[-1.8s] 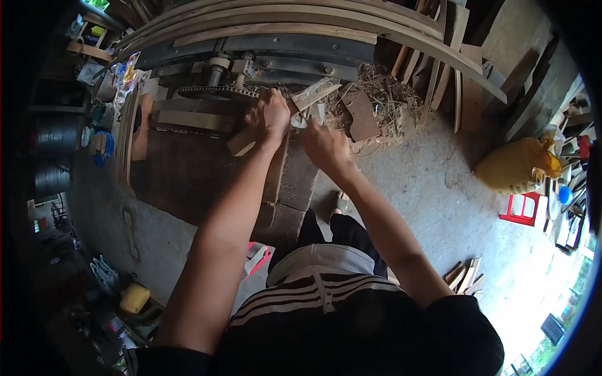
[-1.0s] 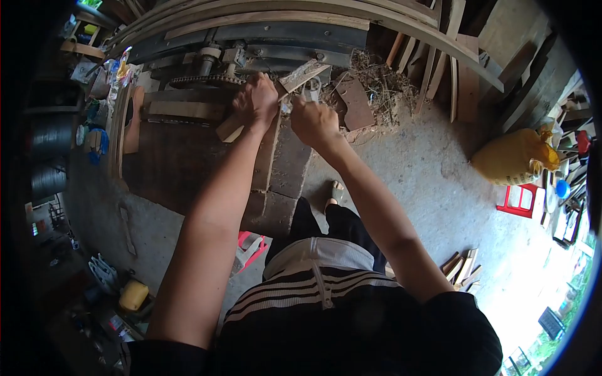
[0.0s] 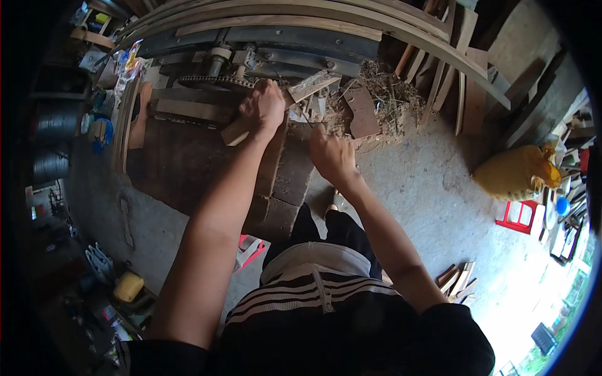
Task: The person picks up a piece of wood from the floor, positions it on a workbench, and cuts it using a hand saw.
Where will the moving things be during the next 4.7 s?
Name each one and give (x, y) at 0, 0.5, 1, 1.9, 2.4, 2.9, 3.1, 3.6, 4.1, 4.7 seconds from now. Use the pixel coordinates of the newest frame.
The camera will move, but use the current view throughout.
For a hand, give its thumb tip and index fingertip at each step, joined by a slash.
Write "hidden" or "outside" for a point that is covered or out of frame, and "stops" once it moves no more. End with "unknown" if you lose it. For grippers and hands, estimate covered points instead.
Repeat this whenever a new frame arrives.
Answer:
thin-bladed hand saw: (302, 113) (300, 109) (295, 103) (288, 93) (287, 90) (285, 87) (284, 87) (300, 116) (295, 107) (289, 96)
right hand: (315, 135)/(320, 134) (313, 135)/(318, 135) (310, 134)/(316, 133) (303, 120)/(310, 120) (301, 117)/(306, 115) (297, 110)/(301, 112) (298, 110)/(301, 114) (313, 143)/(318, 143) (306, 130)/(312, 133) (303, 120)/(308, 120)

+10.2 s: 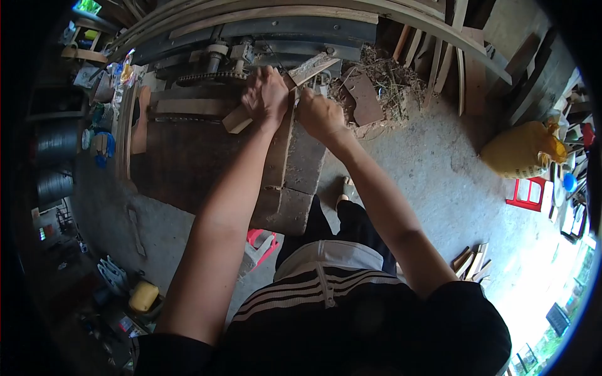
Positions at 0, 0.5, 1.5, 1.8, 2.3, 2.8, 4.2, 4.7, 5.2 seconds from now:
thin-bladed hand saw: (292, 80) (296, 84) (311, 101) (300, 89) (308, 96) (305, 94) (293, 80) (292, 80) (300, 89)
right hand: (306, 103)/(312, 102) (308, 106)/(316, 103) (324, 126)/(328, 126) (312, 109)/(318, 109) (323, 119)/(326, 120) (318, 115)/(322, 114) (308, 104)/(313, 106) (304, 98)/(307, 98) (311, 110)/(316, 108)

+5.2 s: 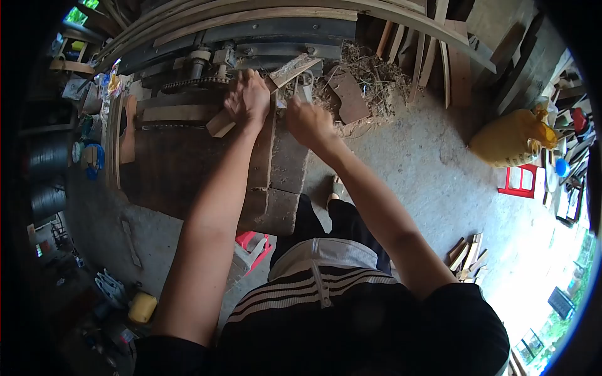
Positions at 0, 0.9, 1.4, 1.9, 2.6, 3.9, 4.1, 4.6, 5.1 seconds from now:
thin-bladed hand saw: (280, 90) (283, 92) (287, 99) (293, 107) (279, 87) (285, 93) (280, 88) (276, 84) (272, 78)
right hand: (292, 110)/(298, 108) (297, 111)/(300, 113) (297, 116)/(302, 116) (305, 128)/(310, 128) (291, 107)/(296, 107) (300, 114)/(305, 114) (294, 107)/(299, 107) (289, 100)/(295, 102) (286, 96)/(290, 96)

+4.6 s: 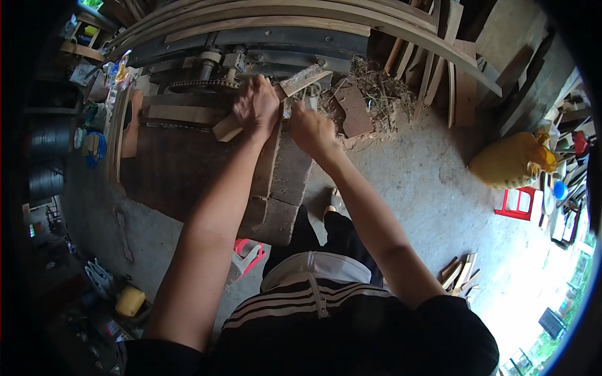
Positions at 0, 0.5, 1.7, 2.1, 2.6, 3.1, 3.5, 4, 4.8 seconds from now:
right hand: (296, 111)/(301, 113) (294, 107)/(297, 107) (300, 114)/(303, 118) (297, 116)/(300, 116) (299, 118)/(305, 118) (297, 113)/(300, 113) (307, 119)/(310, 122) (297, 111)/(301, 112) (294, 109)/(299, 109)

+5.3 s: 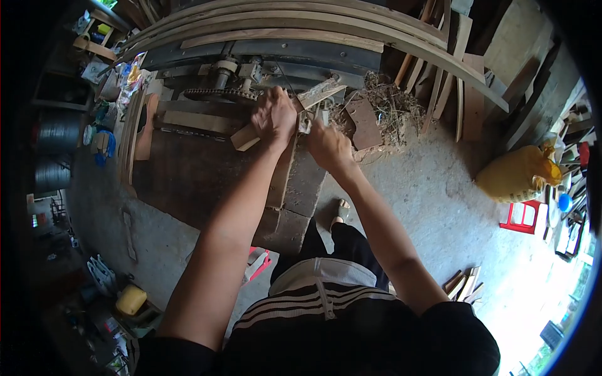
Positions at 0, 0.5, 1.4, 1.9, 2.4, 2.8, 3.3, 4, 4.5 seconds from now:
thin-bladed hand saw: (303, 107) (310, 116) (314, 123) (303, 107) (297, 98) (295, 96) (300, 102) stops
right hand: (316, 128)/(319, 130) (323, 143)/(328, 143) (326, 141)/(329, 142) (313, 128)/(317, 128) (312, 120)/(314, 122) (307, 117)/(310, 114) (313, 124)/(316, 125) stops

